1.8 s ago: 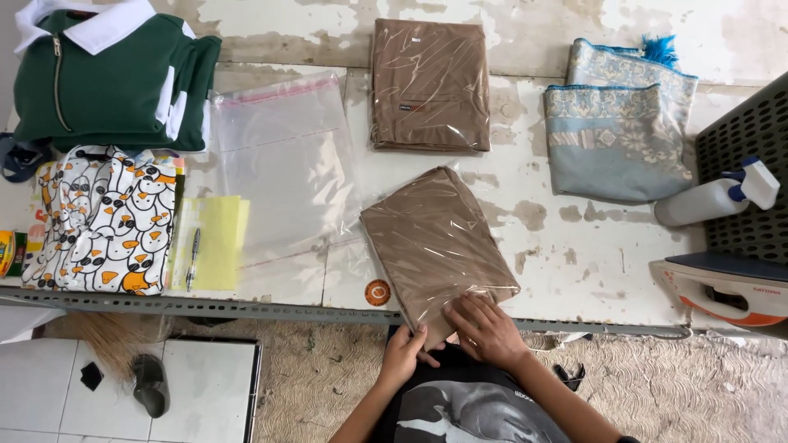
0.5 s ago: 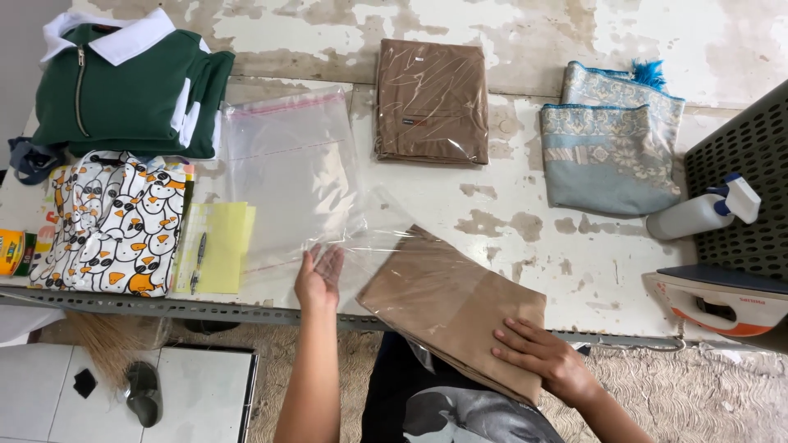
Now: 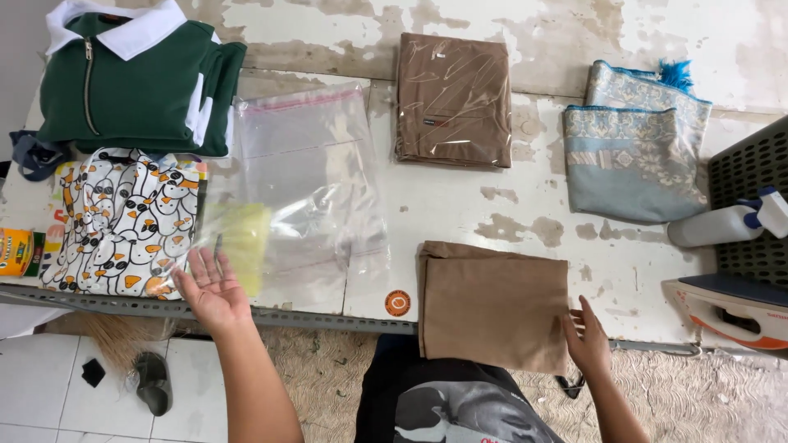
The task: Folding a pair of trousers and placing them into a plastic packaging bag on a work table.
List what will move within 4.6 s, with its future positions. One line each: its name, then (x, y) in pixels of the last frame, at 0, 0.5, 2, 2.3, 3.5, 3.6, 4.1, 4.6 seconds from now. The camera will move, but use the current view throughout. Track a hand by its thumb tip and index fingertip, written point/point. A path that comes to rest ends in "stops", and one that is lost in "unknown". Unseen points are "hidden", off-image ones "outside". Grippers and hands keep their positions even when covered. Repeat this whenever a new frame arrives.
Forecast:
brown trousers with hang tag: (494, 306) (464, 287) (507, 266) (449, 261) (530, 252) (531, 253) (507, 251) (502, 254)
left hand: (178, 273)/(177, 266) (182, 246)/(200, 256) (344, 271)/(342, 268) (324, 274)/(301, 265) (329, 258)/(321, 237) (313, 243)/(308, 212) (313, 228)/(318, 220) (298, 266)/(308, 254)
right hand: (566, 317)/(577, 298) (521, 263)/(546, 253) (689, 277)/(683, 269) (546, 263)/(562, 242) (557, 242)/(561, 218) (471, 250)/(467, 223) (392, 231)/(384, 211) (396, 264)/(375, 243)

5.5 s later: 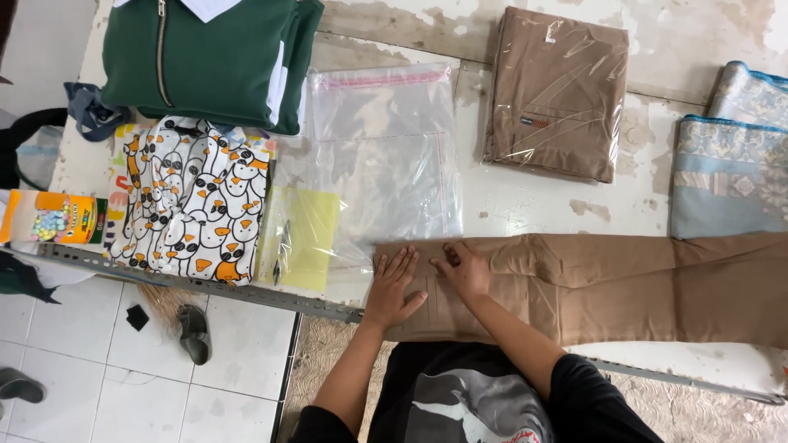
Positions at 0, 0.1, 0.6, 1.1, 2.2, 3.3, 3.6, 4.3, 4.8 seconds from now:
brown trousers with hang tag: (609, 289) (610, 286) (607, 286) (607, 287) (604, 283) (611, 287) (638, 289) (673, 287) (637, 286)
left hand: (428, 294)/(422, 254) (427, 294)/(420, 253) (427, 296)/(422, 255) (426, 297)/(422, 255) (426, 297)/(422, 255) (428, 293)/(425, 255) (431, 284)/(427, 254) (535, 278)/(543, 249) (504, 295)/(497, 262)
right hand: (434, 262)/(444, 249) (433, 258)/(439, 253) (443, 241)/(446, 237) (451, 239)/(454, 234) (451, 236)/(450, 231) (500, 255)/(500, 253) (594, 343)/(590, 347) outside outside

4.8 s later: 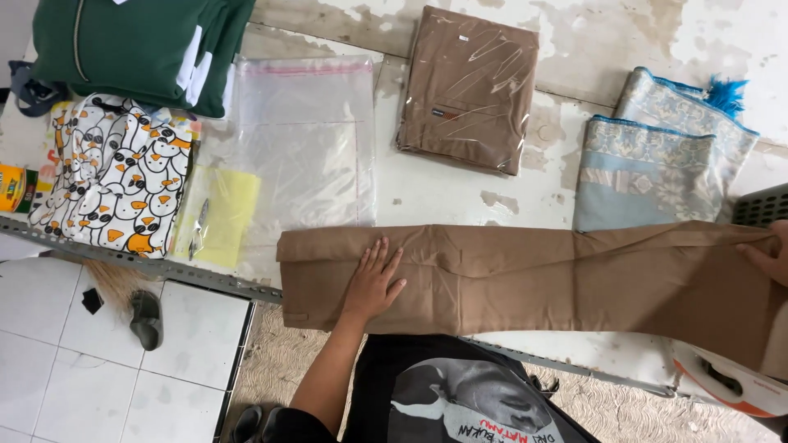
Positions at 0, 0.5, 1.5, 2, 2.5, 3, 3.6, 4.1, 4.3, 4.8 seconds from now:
brown trousers with hang tag: (536, 278) (518, 285) (409, 277) (414, 280) (435, 283) stops
left hand: (405, 280)/(401, 247) (409, 283)/(411, 254) (398, 270)/(379, 238) (391, 291)/(382, 276) (443, 285)/(437, 271) (448, 288)/(450, 254) (365, 281)/(346, 245) (305, 274)/(303, 256) (300, 276)/(298, 271) (295, 259)/(289, 262)
right hand: (734, 241)/(766, 236) (617, 237)/(648, 253) (505, 269)/(541, 254) (515, 280)/(547, 264) (570, 279)/(577, 267) (563, 276)/(583, 268) (447, 295)/(456, 261) (549, 280)/(597, 265) (552, 279)/(584, 274) (554, 283)/(583, 273)

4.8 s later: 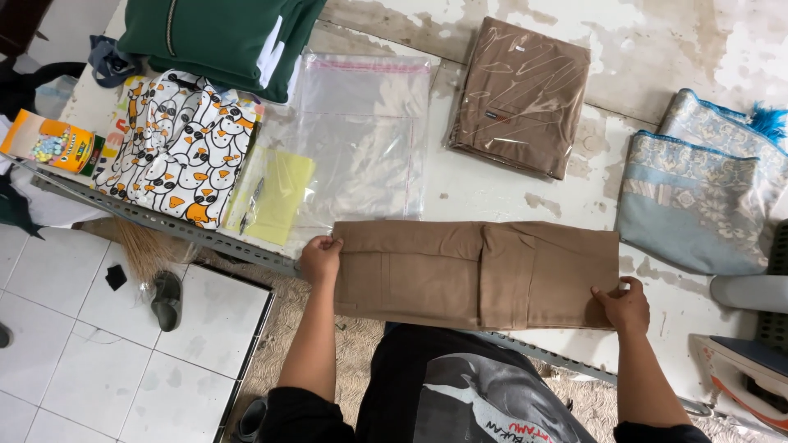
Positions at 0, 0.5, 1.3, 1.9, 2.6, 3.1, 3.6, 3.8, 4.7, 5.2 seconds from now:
brown trousers with hang tag: (478, 274) (476, 275) (470, 271) (401, 272) (389, 277) (394, 273) (395, 269) (396, 268) (426, 277) (551, 259)
left hand: (341, 240)/(335, 242) (272, 292)/(259, 282) (341, 261)/(335, 266) (340, 266)/(333, 268) (338, 256)/(323, 263) (348, 251)/(349, 247) (336, 241)/(337, 243) (335, 242)/(334, 234) (380, 309)/(373, 268) (477, 251)/(468, 228)
right hand: (593, 287)/(622, 280) (594, 288)/(623, 283) (555, 286)/(556, 249) (349, 300)/(351, 285) (382, 252)/(381, 214) (383, 254)/(381, 235) (370, 237)/(377, 229) (370, 235)/(378, 229) (393, 314)/(409, 284) (533, 278)/(524, 250)

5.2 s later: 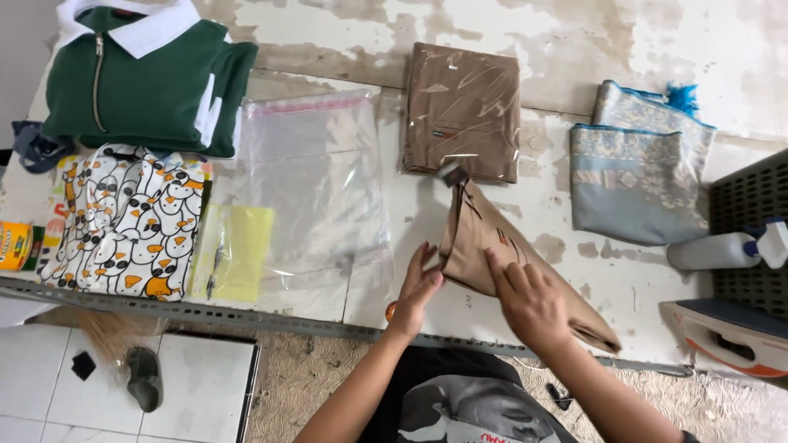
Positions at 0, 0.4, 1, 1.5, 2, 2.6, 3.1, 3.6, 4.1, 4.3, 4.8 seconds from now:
brown trousers with hang tag: (511, 265) (494, 269) (496, 267) (491, 271) (499, 285) (522, 293) (546, 305) (578, 310) stops
clear plastic packaging bag: (295, 244) (295, 244) (295, 244) (295, 244) (295, 244) (292, 253) (341, 258) (393, 290) (382, 273) (388, 276) (397, 247)
left hand: (441, 271)/(430, 248) (428, 288)/(403, 279) (422, 270)/(417, 272) (458, 286)/(438, 293) (479, 318)/(469, 290) (353, 299)/(345, 278) (388, 294)/(392, 286) (420, 287)/(426, 297) (393, 245)/(398, 243) (417, 265)/(404, 237) (383, 287)/(368, 270)
right hand: (501, 284)/(487, 258) (465, 313)/(464, 296) (483, 287)/(487, 275) (509, 243)/(522, 223) (490, 243)/(500, 235) (533, 260)/(555, 257) (568, 277)/(590, 279) (482, 319)/(489, 258) (463, 273)/(467, 265) (470, 261)/(469, 256) (489, 249)/(485, 254)

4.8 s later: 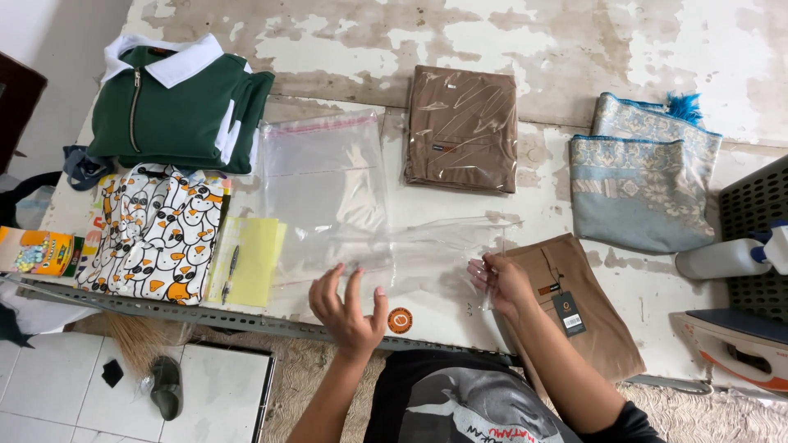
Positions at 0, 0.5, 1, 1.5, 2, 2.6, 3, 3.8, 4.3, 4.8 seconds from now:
brown trousers with hang tag: (570, 313) (570, 313) (561, 309) (533, 316) (513, 333) (499, 330) (495, 325) (494, 312) (494, 312) (492, 297)
clear plastic packaging bag: (400, 256) (432, 259) (422, 261) (409, 254) (418, 254) (416, 250) (417, 249) (417, 246) (415, 243) (414, 237)
left hand: (377, 287)/(362, 270) (445, 296)/(435, 269) (445, 313)/(439, 287) (434, 294)/(436, 273) (436, 294)/(436, 268) (435, 306)/(447, 282) (439, 323)/(453, 292) (435, 340)/(407, 306) (436, 330)/(416, 319) (415, 324)/(399, 309)
right hand: (487, 256)/(484, 261) (472, 283)/(462, 290) (576, 269)/(605, 273) (552, 276)/(551, 274) (485, 296)/(478, 288) (470, 276)/(464, 270) (471, 269)/(471, 266) (478, 261)/(478, 256) (474, 257)/(475, 254) (486, 243)/(489, 237)

